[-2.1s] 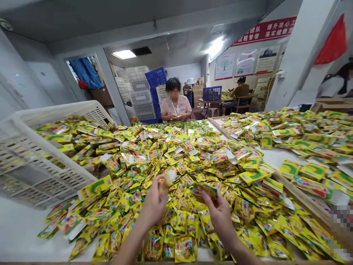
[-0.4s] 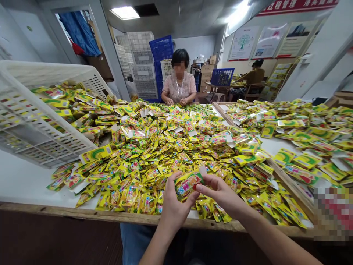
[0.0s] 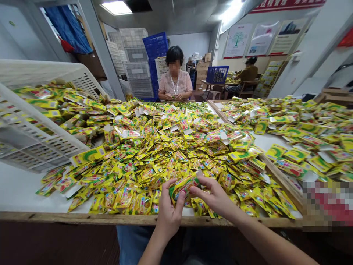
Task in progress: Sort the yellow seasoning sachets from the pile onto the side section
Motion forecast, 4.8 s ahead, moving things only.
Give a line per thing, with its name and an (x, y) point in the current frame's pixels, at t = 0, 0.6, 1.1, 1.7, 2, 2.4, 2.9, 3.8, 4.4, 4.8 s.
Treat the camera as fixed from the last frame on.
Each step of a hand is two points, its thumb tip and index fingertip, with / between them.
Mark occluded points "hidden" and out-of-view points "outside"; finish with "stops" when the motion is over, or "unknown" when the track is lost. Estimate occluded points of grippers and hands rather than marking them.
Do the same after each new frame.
small yellow carton: (184, 187) (293, 117) hidden hidden hidden hidden hidden hidden hidden hidden
small yellow carton: (88, 156) (88, 156) (88, 156) (88, 156) (88, 156) (88, 156) (82, 158) (177, 178) (178, 190) (183, 188)
yellow seasoning sachet: hidden hidden hidden (198, 154) (190, 160) hidden hidden hidden hidden hidden
green seasoning sachet: hidden hidden hidden hidden (135, 147) (157, 169) (179, 185) (214, 161) (187, 175) hidden
left hand: (180, 192)/(175, 182) (181, 195)/(179, 186) (187, 202)/(189, 195) (139, 149)/(137, 145) (139, 149)/(139, 148) (158, 167)/(156, 164) (106, 149)/(97, 147) (186, 186)/(174, 170) (189, 192)/(178, 177) (188, 192)/(180, 178)
right hand: (190, 186)/(187, 181) (291, 119)/(314, 117) (193, 146)/(193, 144) (192, 155)/(192, 151) (183, 157)/(186, 157) (158, 159)/(160, 166) (177, 182)/(177, 182) (209, 164)/(212, 158) (186, 182)/(190, 170) (178, 198)/(183, 196)

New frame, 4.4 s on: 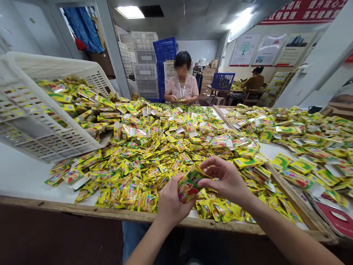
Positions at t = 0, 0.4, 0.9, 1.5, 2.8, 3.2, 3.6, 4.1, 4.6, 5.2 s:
small yellow carton: (188, 189) (192, 188) (206, 180) hidden hidden hidden hidden hidden hidden hidden
green seasoning sachet: hidden hidden hidden hidden (149, 173) (181, 175) (186, 180) (183, 169) (190, 167) (185, 170)
small yellow carton: hidden hidden hidden hidden hidden hidden (78, 160) (164, 168) (173, 178) (173, 186)
left hand: (197, 193)/(186, 177) (195, 193)/(188, 179) (198, 193)/(193, 180) (193, 197)/(196, 193) (148, 168)/(150, 165) (107, 156)/(105, 152) (98, 157)/(100, 153) (166, 171)/(154, 161) (175, 185)/(167, 173) (174, 188)/(168, 178)
right hand: (196, 182)/(200, 171) (186, 198)/(190, 196) (208, 176)/(213, 160) (201, 144)/(201, 143) (149, 167)/(151, 174) (178, 176)/(182, 181) (182, 178)/(182, 182) (181, 170)/(179, 171) (188, 171)/(184, 166) (181, 181)/(180, 176)

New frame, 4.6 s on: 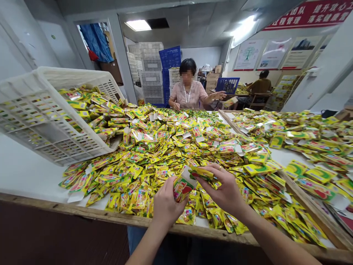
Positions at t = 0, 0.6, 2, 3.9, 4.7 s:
small yellow carton: (184, 185) (184, 193) (188, 196) (302, 132) hidden
left hand: (185, 192)/(177, 179) (185, 196)/(179, 184) (195, 200)/(185, 183) (189, 195)/(188, 193) (123, 183)/(122, 179)
right hand: (200, 178)/(196, 173) (192, 188)/(191, 183) (189, 182)/(192, 181) (304, 137)/(290, 138) (198, 167)/(204, 166)

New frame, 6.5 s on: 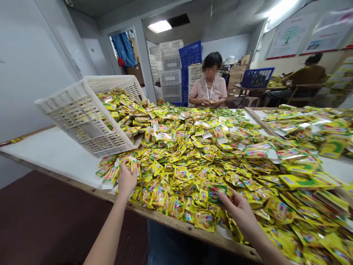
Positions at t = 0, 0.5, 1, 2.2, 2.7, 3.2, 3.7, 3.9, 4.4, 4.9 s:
green seasoning sachet: (218, 194) (235, 187) (228, 194) hidden hidden hidden hidden hidden hidden hidden
small yellow carton: (132, 166) (205, 193) (216, 207) (292, 173) hidden hidden hidden hidden hidden hidden
green seasoning sachet: hidden hidden hidden hidden hidden hidden hidden (167, 147) (248, 187) (273, 184)
left hand: (135, 167)/(128, 160) (212, 202)/(201, 184) (223, 208)/(215, 190) (255, 255)/(253, 228) unknown
right hand: (218, 193)/(216, 191) (235, 191)/(233, 182) (224, 199)/(226, 188) (303, 170)/(305, 168) (244, 152)/(243, 152) (235, 161)/(232, 159) (238, 171)/(240, 175) (239, 171)/(239, 162) (247, 188)/(244, 175) (280, 180)/(268, 179)

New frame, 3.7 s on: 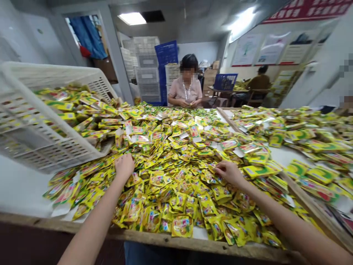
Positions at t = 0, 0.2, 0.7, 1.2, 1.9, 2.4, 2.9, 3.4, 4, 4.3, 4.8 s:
green seasoning sachet: hidden (141, 152) (219, 186) (240, 178) (240, 181) hidden hidden hidden hidden hidden hidden
small yellow carton: hidden hidden hidden hidden (226, 190) (220, 201) (213, 215) (218, 213) (211, 209) (231, 213) hidden
left hand: (135, 160)/(136, 158) (144, 156)/(144, 155) (217, 180)/(206, 183) (222, 162)/(225, 164) (239, 202)/(221, 174) unknown
right hand: (212, 169)/(214, 172) (213, 168)/(213, 159) (218, 186)/(216, 173) (245, 173)/(236, 173) (241, 188)/(235, 177) unknown

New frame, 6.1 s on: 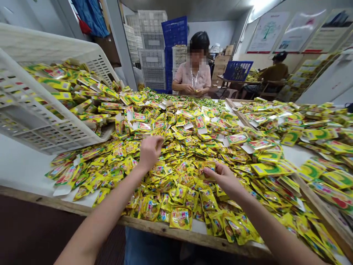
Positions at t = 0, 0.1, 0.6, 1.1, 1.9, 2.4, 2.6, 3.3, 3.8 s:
green seasoning sachet: hidden (183, 164) (210, 186) (222, 168) (234, 196) hidden hidden hidden hidden
small yellow carton: hidden hidden hidden (182, 125) (215, 203) (216, 209) (215, 202) (259, 212) hidden
left hand: (161, 143)/(161, 143) (176, 165)/(175, 166) (196, 188)/(199, 190) (191, 134)/(187, 127) (211, 206)/(213, 185) (218, 216)/(211, 192) (219, 213)/(203, 185) (215, 225)/(209, 208) (209, 220)/(211, 214)
right hand: (201, 169)/(203, 171) (197, 173)/(198, 175) (210, 180)/(208, 185) (223, 165)/(216, 168) (225, 202)/(222, 192) (211, 222)/(212, 221) (220, 210)/(211, 203) (274, 212)/(269, 204) (245, 168)/(241, 167)

